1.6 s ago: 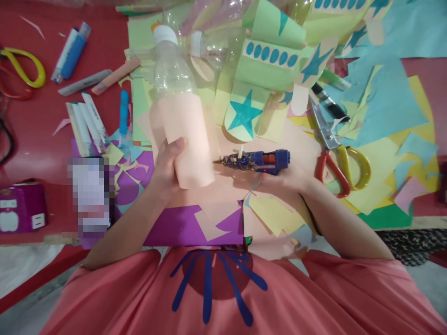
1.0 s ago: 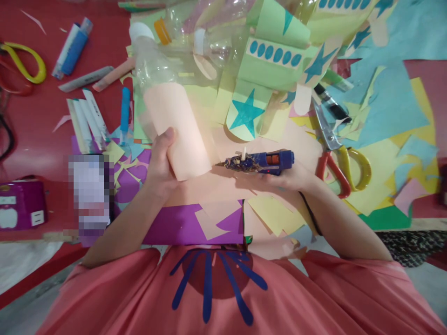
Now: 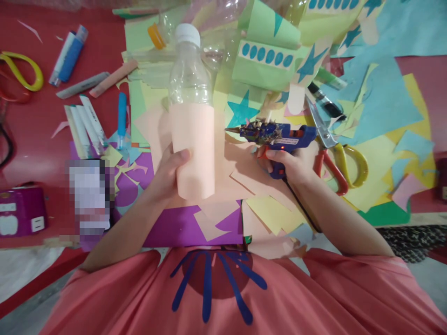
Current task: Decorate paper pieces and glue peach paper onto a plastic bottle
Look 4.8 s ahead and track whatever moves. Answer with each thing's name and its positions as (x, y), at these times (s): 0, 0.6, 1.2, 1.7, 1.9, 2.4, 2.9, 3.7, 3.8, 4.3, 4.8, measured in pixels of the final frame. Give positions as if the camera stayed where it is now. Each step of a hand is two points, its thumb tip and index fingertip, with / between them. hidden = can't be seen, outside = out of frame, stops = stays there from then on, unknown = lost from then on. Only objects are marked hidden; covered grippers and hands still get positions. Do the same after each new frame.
plastic bottle wrapped in peach paper: (192, 121) (194, 120) (175, 113) (176, 112) (175, 111) (186, 116) (169, 110) (165, 106) (166, 107) (174, 114) (195, 130)
blue hot glue gun: (278, 136) (274, 142) (262, 162) (267, 155) (265, 158) (268, 151) (267, 154) (276, 147) (289, 134) (286, 132) (287, 131)
left hand: (194, 148)/(197, 132) (197, 154)/(199, 134) (178, 139)/(186, 135) (183, 142)/(187, 127) (182, 142)/(186, 123) (189, 148)/(194, 125) (181, 140)/(178, 119) (176, 138)/(179, 122) (179, 138)/(180, 121) (181, 139)/(187, 124) (191, 155)/(206, 149)
right hand: (261, 149)/(260, 156) (256, 155)/(262, 158) (249, 179)/(253, 173) (252, 172)/(256, 167) (253, 176)/(243, 164) (249, 165)/(257, 162) (249, 170)/(255, 165) (258, 161)/(261, 158) (265, 151)/(268, 152) (288, 129)/(292, 137) (227, 168)/(214, 138)

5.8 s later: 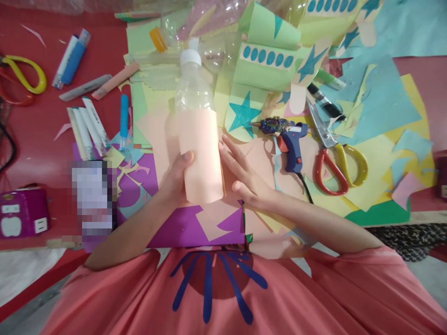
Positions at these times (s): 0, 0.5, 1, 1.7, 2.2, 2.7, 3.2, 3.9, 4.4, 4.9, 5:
plastic bottle wrapped in peach paper: (198, 132) (169, 117) (169, 114) (106, 72) (109, 63) stops
blue hot glue gun: (286, 131) (286, 131) (286, 131) (286, 131) (287, 132) (279, 147) (242, 164) (242, 164) (242, 164) (237, 167) (237, 166)
long translucent glue stick: hidden hidden hidden hidden hidden (186, 101) (157, 103) (149, 120) (288, 172) (305, 176) (303, 180)
thin light blue paper strip: (277, 163) (277, 163) (277, 163) (277, 163) (277, 163) (284, 176) (241, 191) (242, 195) (237, 191) (233, 188) (236, 187)
left hand: (194, 149)/(214, 151) (166, 129)/(192, 129) (175, 134)/(164, 119) (160, 98)/(162, 64) (190, 100)/(186, 95) (161, 116)/(161, 110) (116, 129)/(122, 127) (131, 164)/(140, 160) (259, 226)/(270, 215) (238, 192)/(235, 177) (244, 188)/(241, 179)
right hand: (231, 190)/(217, 145) (222, 210)/(209, 165) (231, 178)/(218, 162) (244, 173)/(233, 166) (296, 163)/(299, 158) (298, 172)/(303, 166) (250, 188)/(260, 196) (256, 104)/(247, 110) (255, 184)/(247, 205) (289, 166)/(270, 172) (286, 171)/(269, 179)

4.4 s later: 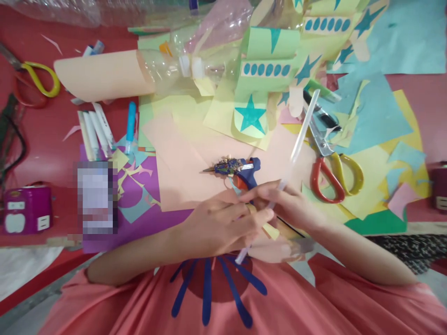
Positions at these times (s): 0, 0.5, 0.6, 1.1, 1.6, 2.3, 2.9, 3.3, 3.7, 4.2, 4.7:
blue hot glue gun: (242, 169) (237, 172) (236, 171) (210, 139) (208, 142) (215, 147) (215, 148) (218, 148) (224, 152) (226, 153) (227, 150)
long translucent glue stick: (285, 179) (301, 183) (299, 187) (360, 150) (308, 148) (329, 148) (338, 155) (342, 165) (327, 170) (341, 195) (327, 172)
thin light blue paper strip: (236, 195) (232, 192) (235, 192) (233, 166) (226, 169) (231, 172) (231, 172) (233, 174) (237, 179) (240, 180) (241, 179)
left hand: (256, 230)/(267, 219) (237, 196)/(234, 182) (243, 193)/(240, 184) (222, 160)/(211, 152) (219, 162)/(209, 153) (229, 166)/(212, 157) (225, 167)/(212, 156) (228, 169)/(216, 160) (230, 172)/(221, 163) stops
right hand: (253, 189)/(245, 209) (286, 173)/(268, 178) (284, 178)/(267, 184) (310, 122)/(293, 137) (275, 136)/(271, 144) (274, 139)/(273, 146) (275, 142)/(272, 148) (263, 153)/(261, 150) (263, 154)/(264, 157) (258, 155)/(261, 157) (260, 160)/(255, 148)

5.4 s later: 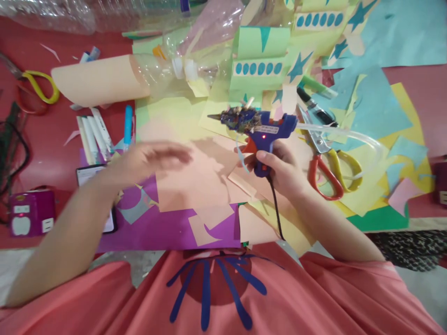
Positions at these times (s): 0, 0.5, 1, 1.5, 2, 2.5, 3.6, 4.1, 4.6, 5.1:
plastic bottle wrapped in peach paper: (117, 78) (154, 97) (189, 115) (196, 129) (216, 151) (215, 149) (205, 133) (200, 130) (193, 125) (183, 118)
blue hot glue gun: (262, 127) (362, 78) (315, 113) (271, 139) (282, 138) (275, 140) (271, 144) (266, 149) (262, 153) (257, 159)
long translucent glue stick: (347, 133) (374, 129) (406, 125) (344, 151) (328, 182) (328, 186) (363, 172) (361, 172) (355, 171) (352, 173)
thin light blue paper strip: (241, 155) (310, 124) (284, 155) (249, 163) (250, 153) (247, 155) (247, 177) (251, 183) (245, 181) (246, 183)
right hand: (253, 153)/(250, 154) (320, 116)/(321, 112) (298, 138)/(290, 136) (259, 154)/(257, 158) (268, 163)/(252, 154) (263, 162)/(248, 154) (259, 157)/(254, 167) (257, 160)/(257, 177) (253, 166)/(255, 179) (247, 171)/(247, 182)

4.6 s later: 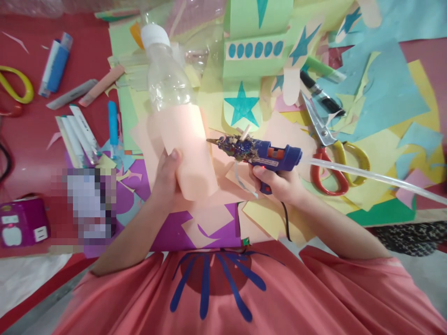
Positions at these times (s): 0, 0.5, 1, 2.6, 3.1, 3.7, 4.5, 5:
plastic bottle wrapped in peach paper: (182, 123) (169, 115) (157, 109) (126, 105) (131, 108) (153, 112) (177, 135) (192, 152)
blue hot glue gun: (262, 154) (256, 159) (250, 164) (304, 113) (308, 122) (312, 130) stops
long translucent glue stick: (374, 175) (369, 177) (364, 177) (376, 150) hidden hidden (387, 143) (387, 143)
thin light blue paper strip: (243, 183) (244, 185) (239, 189) hidden hidden (302, 151) (302, 151) hidden
left hand: (179, 148)/(187, 146) (172, 140)/(177, 136) (160, 138)/(172, 130) (128, 131)/(146, 112) (131, 136)/(152, 123) (151, 139)/(170, 125) (123, 130)/(137, 104) (208, 170)/(199, 142)
right hand: (251, 167)/(255, 179) (245, 173)/(246, 182) (239, 182)/(238, 188) (300, 121)/(288, 140) unknown

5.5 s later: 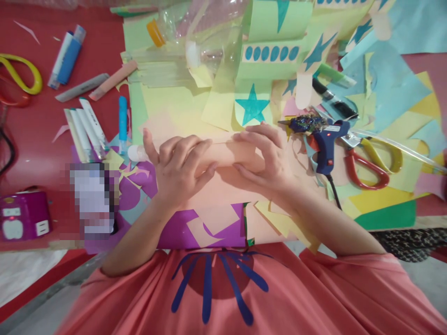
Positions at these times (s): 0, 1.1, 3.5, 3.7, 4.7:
plastic bottle wrapped in peach paper: (203, 154) (203, 159) stops
blue hot glue gun: (324, 132) (324, 132) (324, 132) (324, 132) (321, 141)
scissors with one red and one yellow handle: (355, 142) (355, 142) (239, 75) (236, 81) (213, 88)
left hand: (214, 170)/(213, 147) (205, 171)/(216, 154) (201, 174)/(208, 162) stops
right hand: (235, 167)/(229, 138) (239, 168)/(226, 158) (268, 90)/(264, 85) (256, 100)/(256, 99) (328, 168)/(333, 161)

